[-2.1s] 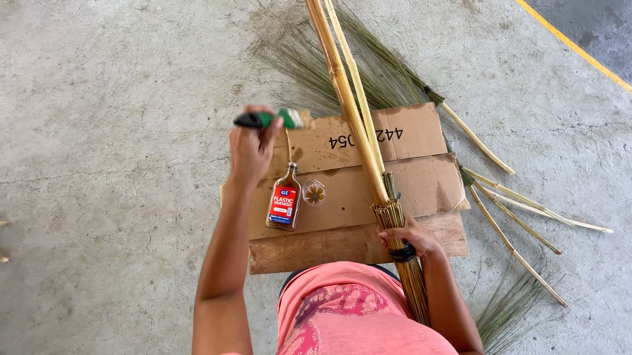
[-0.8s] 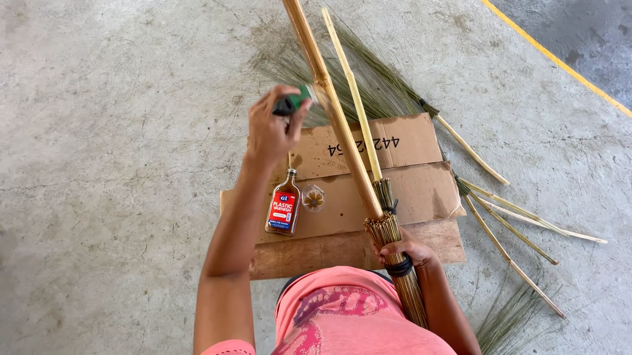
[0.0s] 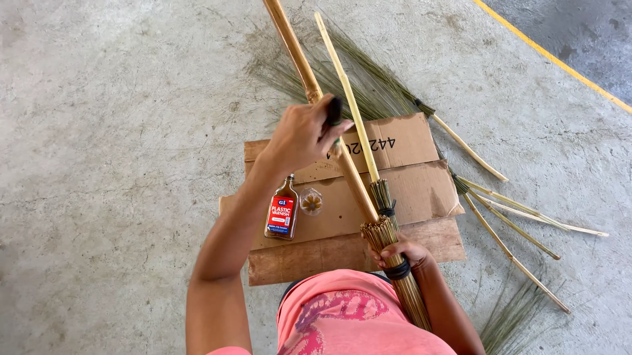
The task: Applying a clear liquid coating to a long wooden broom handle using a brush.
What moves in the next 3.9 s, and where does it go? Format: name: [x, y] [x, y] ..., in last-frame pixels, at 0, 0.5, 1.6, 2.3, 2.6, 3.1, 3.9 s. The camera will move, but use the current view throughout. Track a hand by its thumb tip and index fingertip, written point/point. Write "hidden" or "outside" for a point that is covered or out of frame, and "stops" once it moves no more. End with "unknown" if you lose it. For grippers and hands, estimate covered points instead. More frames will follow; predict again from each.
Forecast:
green and black paintbrush: [333, 123] [334, 156] [244, 59] [244, 19] [236, 28] [208, 81] [239, 138]
straw-yellow broom with tan handle: [377, 229] [382, 225] [386, 231] [385, 231] [384, 233] [402, 231] [529, 259]
left hand: [347, 120]/[337, 118] [341, 163]/[335, 156] [241, 63]/[239, 63] [251, 24]/[245, 23] [234, 28]/[233, 28] [206, 73]/[205, 75] [242, 129]/[238, 132]
right hand: [382, 255]/[365, 238] [396, 251]/[368, 236] [407, 259]/[378, 247] [406, 259]/[378, 248] [405, 262]/[374, 251] [402, 261]/[391, 243] [511, 274]/[536, 277]

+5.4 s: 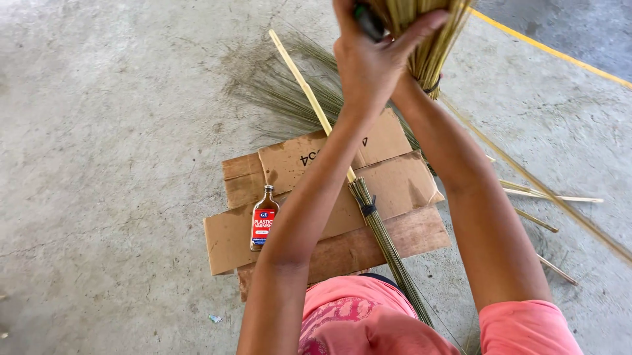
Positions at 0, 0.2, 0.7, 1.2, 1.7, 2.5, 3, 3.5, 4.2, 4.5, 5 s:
green and black paintbrush: [369, 22] [317, 41] [238, 83] [191, 144] [198, 190] [172, 285] [188, 292] [206, 269] [217, 254] [219, 242] [232, 231]
straw-yellow broom with tan handle: [425, 79] [399, 82] [358, 84] [403, 79] [436, 97] [373, 119] [368, 112] [373, 110] stops
green-bristled broom with pale handle: [354, 178] [354, 178] [354, 178] [354, 178] [354, 178] [354, 178] [354, 178] [354, 178] [336, 168] [351, 196] [354, 195]
left hand: [435, 30]/outside [363, 27]/[322, 12] [288, 60]/[268, 50] [208, 141]/[189, 141] [214, 188]/[202, 188] [177, 267]/[172, 281] [193, 272]/[193, 286] [218, 259]/[209, 260] [229, 245]/[219, 246] [230, 238]/[219, 237] [242, 228]/[232, 225]
right hand: [279, 27]/[284, 29] [346, 111]/[336, 106] [343, 113]/[354, 69] [391, 89]/[391, 78] [433, 99]/[436, 95] [362, 141]/[372, 125] [354, 139]/[368, 109] [354, 140]/[362, 107] [344, 199]/[345, 175] [370, 227]/[366, 203] [355, 211]/[359, 192]

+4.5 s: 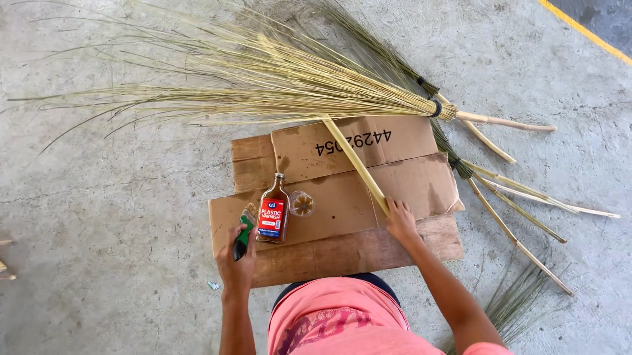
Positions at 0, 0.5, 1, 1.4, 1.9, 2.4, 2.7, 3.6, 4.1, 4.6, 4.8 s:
green and black paintbrush: [244, 233] [258, 225] [276, 216] [278, 212] [281, 209] [297, 205] [298, 203] [300, 202] [302, 204] [300, 213] [300, 210]
green-bristled broom with pale handle: [387, 209] [395, 208] [400, 221] [383, 201] [360, 197] [358, 203] [352, 200] stops
left hand: [255, 230]/[244, 228] [268, 223]/[259, 218] [284, 215]/[275, 211] [286, 210]/[279, 207] [286, 206]/[281, 203] [306, 202]/[298, 204] [306, 200]/[297, 202] [309, 200]/[300, 201] [308, 205]/[300, 203] [309, 213]/[300, 212] [309, 211]/[301, 211]
right hand: [389, 221]/[389, 196] [376, 203]/[382, 184] [398, 231]/[398, 210] [377, 197]/[384, 178] [354, 188]/[359, 176] [358, 205]/[361, 185] [348, 198]/[355, 180] [348, 194]/[354, 183] stops

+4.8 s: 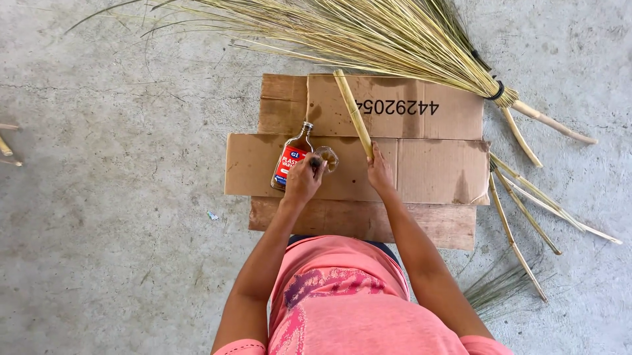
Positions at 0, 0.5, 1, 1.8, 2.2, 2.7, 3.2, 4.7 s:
green and black paintbrush: [317, 161] [318, 159] [308, 162] [321, 118] [321, 115] [336, 117] [311, 92] [313, 79]
green-bristled broom with pale handle: [372, 158] [372, 159] [373, 158] [375, 183] stops
left hand: [326, 163]/[317, 162] [326, 160]/[318, 157] [312, 156]/[306, 158] [326, 115]/[323, 117] [332, 116]/[326, 114] [346, 116]/[339, 113] [317, 88]/[315, 93] [309, 68]/[309, 78]
right hand: [369, 157]/[374, 140] [369, 159]/[375, 139] [369, 155]/[375, 139] [372, 185]/[380, 169] [372, 189]/[378, 172] stops

